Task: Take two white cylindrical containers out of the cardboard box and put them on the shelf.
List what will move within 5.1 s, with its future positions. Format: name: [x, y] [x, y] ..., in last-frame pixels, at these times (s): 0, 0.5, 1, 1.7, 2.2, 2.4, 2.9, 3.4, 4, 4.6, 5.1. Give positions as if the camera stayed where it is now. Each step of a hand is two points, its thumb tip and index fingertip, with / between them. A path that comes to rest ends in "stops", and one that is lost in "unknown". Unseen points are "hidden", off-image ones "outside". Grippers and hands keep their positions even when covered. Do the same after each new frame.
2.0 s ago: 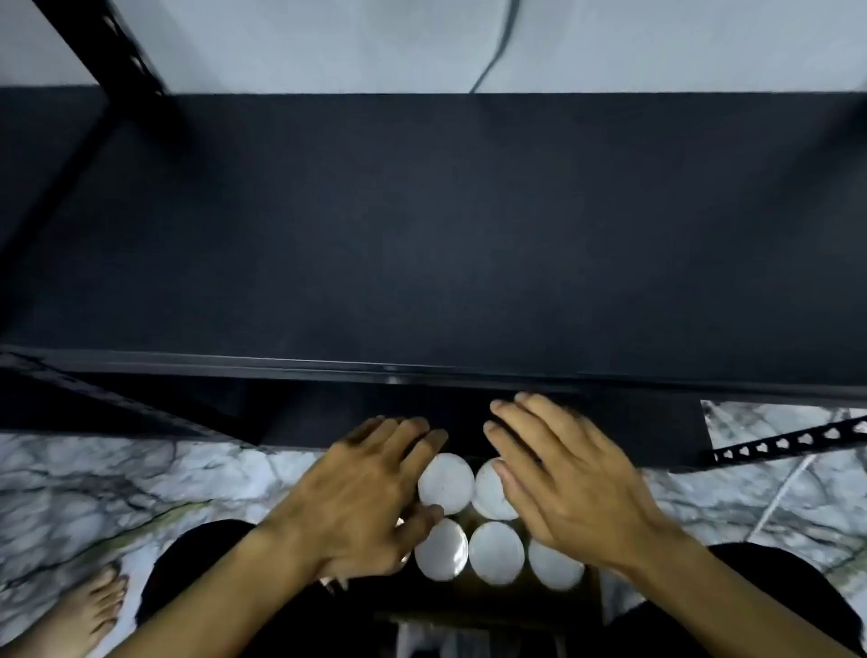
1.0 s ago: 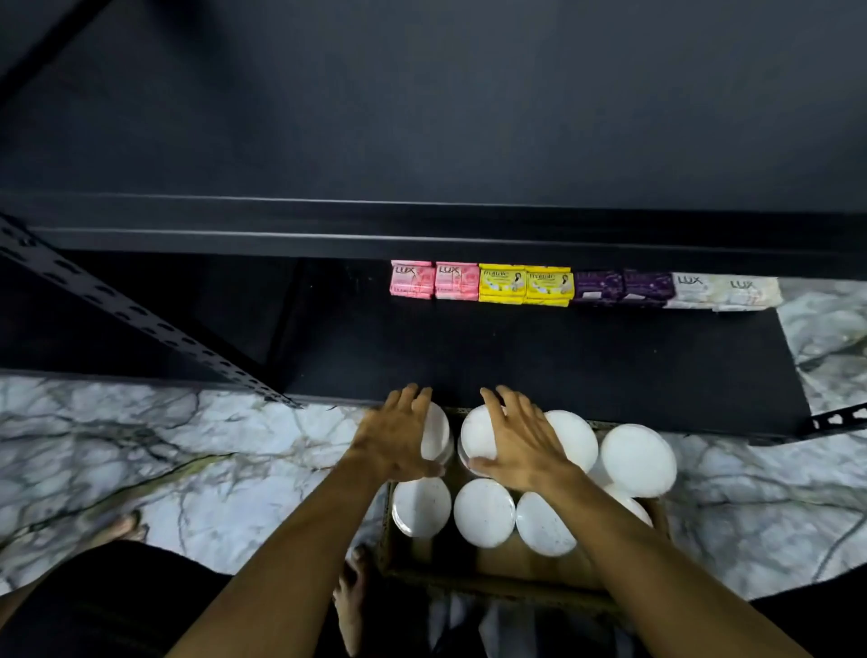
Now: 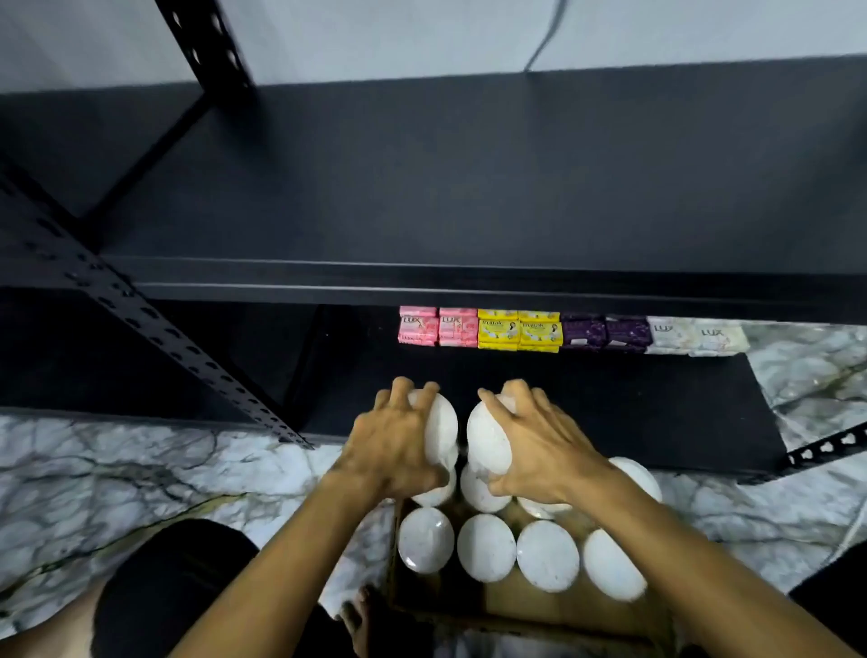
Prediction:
white cylindrical container: [429, 430] [441, 343] [384, 215] [369, 192] [323, 143] [297, 122] [257, 81] [251, 70] [252, 66] [242, 63] [242, 63]
white cylindrical container: [493, 436] [579, 358] [496, 198] [488, 172] [409, 118] [373, 98] [316, 68] [310, 61] stops
left hand: [450, 474]/[437, 379] [472, 415]/[499, 208] [393, 236]/[423, 95] [394, 236]/[365, 121] [311, 155]/[299, 88] [282, 121]/[270, 59] [254, 76]/[234, 38] [252, 68]/[235, 41] [259, 66]/[238, 38] [264, 61]/outside [412, 271]/[389, 217]
right hand: [482, 481]/[479, 383] [587, 444]/[524, 272] [487, 231]/[447, 90] [480, 222]/[498, 89] [408, 142]/[411, 76] [372, 104]/[369, 39] [319, 79]/[310, 16] [304, 65]/[297, 4] [304, 66]/[297, 5] [329, 78]/outside [512, 257]/[521, 193]

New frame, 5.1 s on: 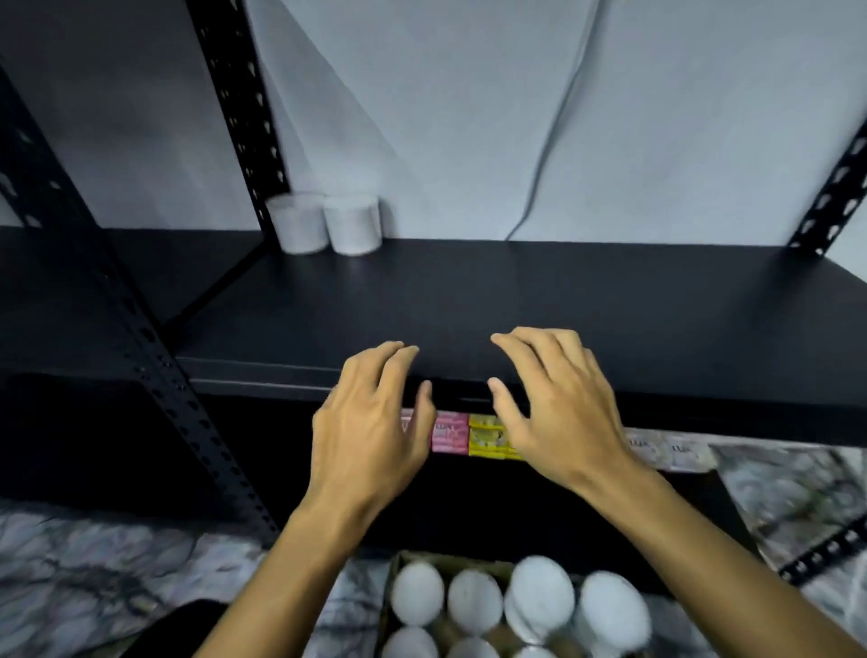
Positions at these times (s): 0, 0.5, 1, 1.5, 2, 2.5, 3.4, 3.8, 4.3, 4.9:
white cylindrical container: [540, 596] [540, 596] [553, 597] [554, 602] [516, 543] [456, 478] [395, 323] [393, 313] [390, 306] [397, 259]
white cylindrical container: [612, 612] [612, 612] [616, 598] [615, 601] [592, 551] [537, 493] [478, 323] [470, 311] [469, 306] [458, 260]
left hand: [426, 387]/[412, 349] [513, 564]/[509, 501] [566, 642]/[551, 545] [563, 645]/[552, 557] [531, 589]/[517, 490] [473, 520]/[473, 386] [413, 341]/[423, 263] [415, 328]/[418, 252] [393, 345]/[388, 289] [395, 280]/[396, 250]
right hand: [497, 380]/[503, 338] [558, 579]/[554, 523] [586, 635]/[592, 551] [588, 643]/[595, 566] [574, 597]/[559, 497] [519, 526]/[492, 395] [462, 342]/[446, 259] [443, 327]/[455, 249] [475, 348]/[475, 279] [461, 279]/[462, 233]

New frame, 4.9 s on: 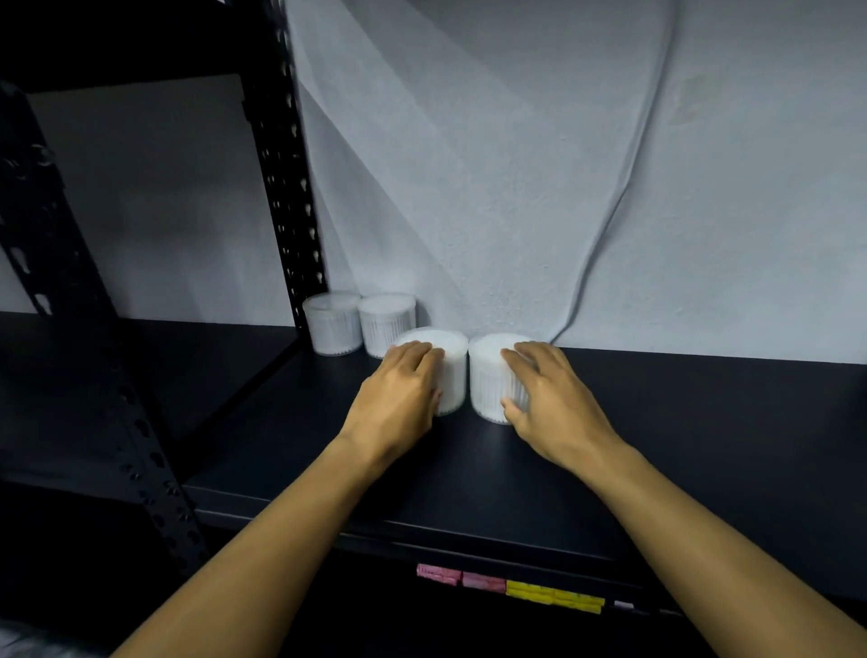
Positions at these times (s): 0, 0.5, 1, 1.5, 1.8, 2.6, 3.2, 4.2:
white cylindrical container: [433, 370] [442, 335] [445, 327] stops
white cylindrical container: [503, 377] [498, 339] [498, 331] stops
left hand: [431, 394]/[433, 361] [438, 349]/[439, 328] [444, 336]/[445, 320] [449, 340]/[448, 316] [448, 339]/[438, 315] outside/[469, 651] outside outside
right hand: [505, 397]/[506, 346] [499, 352]/[500, 315] [499, 341]/[500, 307] [498, 343]/[501, 305] [492, 348]/[502, 297] outside outside outside

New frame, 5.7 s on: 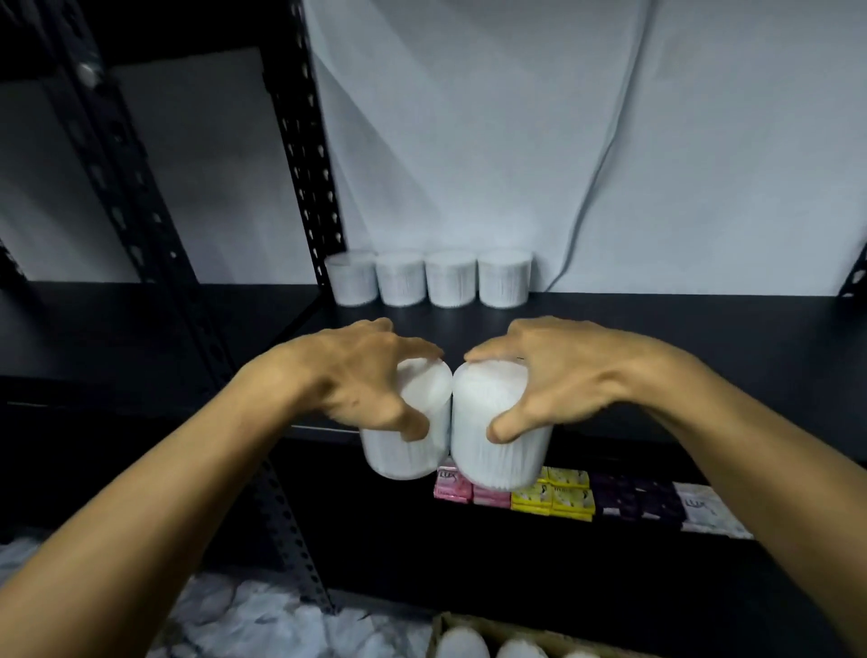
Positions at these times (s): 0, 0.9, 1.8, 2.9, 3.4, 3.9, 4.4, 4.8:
white cylindrical container: [408, 418] [404, 368] [406, 352] [444, 301] stops
white cylindrical container: [500, 423] [479, 367] [481, 355] [500, 302] stops
left hand: [429, 428]/[455, 347] [427, 373]/[419, 288] [410, 372]/[408, 334] [447, 308]/[438, 287] [453, 311]/[439, 270] [490, 394]/[484, 366] [514, 599]/[508, 559] outside/[473, 620]
right hand: [483, 433]/[455, 361] [462, 377]/[456, 286] [478, 382]/[478, 336] [499, 309]/[496, 273] [492, 309]/[497, 262] [545, 410]/[547, 377] [567, 645]/[558, 608] outside/[525, 627]

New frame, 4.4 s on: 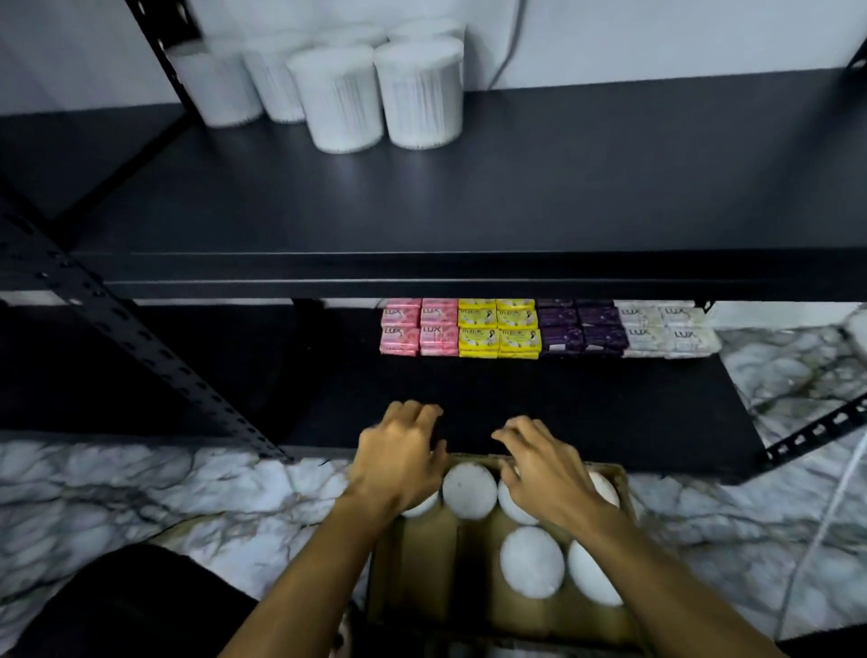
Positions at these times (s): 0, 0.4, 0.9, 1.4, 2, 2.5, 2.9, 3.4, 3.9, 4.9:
white cylindrical container: [416, 494] [416, 494] [417, 486] [420, 498] [410, 464] [342, 396] [255, 286] [193, 203] [189, 191] [167, 136]
white cylindrical container: [469, 490] [469, 490] [464, 491] [464, 502] [459, 464] [413, 396] [366, 292] [306, 196] [297, 185] [265, 139]
left hand: [447, 438]/[442, 403] [432, 499]/[420, 457] [409, 541]/[410, 502] [429, 517]/[416, 469] [431, 495]/[409, 420] [358, 437]/[341, 308] [249, 329]/[258, 172] [185, 212]/[194, 104] [189, 201]/[159, 67] [145, 151]/[136, 108]
right hand: [501, 469]/[494, 439] [471, 504]/[469, 456] [467, 562]/[467, 494] [466, 560]/[466, 491] [455, 503]/[446, 414] [405, 450]/[386, 326] [331, 341]/[305, 193] [250, 215]/[241, 98] [239, 199]/[226, 62] [245, 146]/[226, 91]

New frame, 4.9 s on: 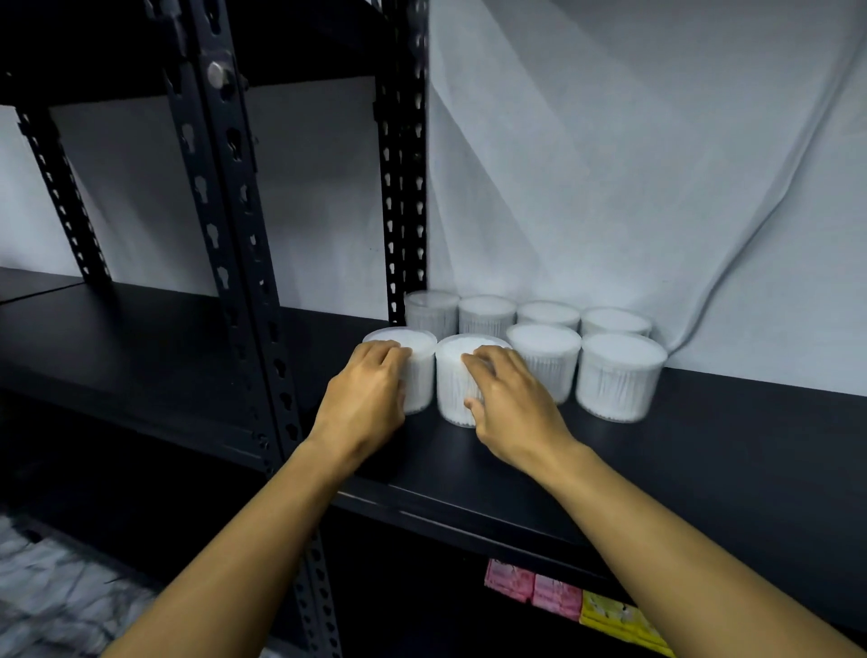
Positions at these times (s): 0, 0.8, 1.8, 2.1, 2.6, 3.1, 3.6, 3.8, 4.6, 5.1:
white cylindrical container: [402, 369] [413, 344] [405, 341] stops
white cylindrical container: [470, 380] [469, 354] stops
left hand: [393, 387]/[398, 355] [402, 354]/[410, 325] [467, 388]/[460, 350] [596, 529]/[593, 490] outside outside outside outside outside outside
right hand: [472, 399]/[469, 356] [474, 379]/[471, 348] [517, 414]/[526, 372] [698, 585]/[699, 535] outside outside outside outside outside outside

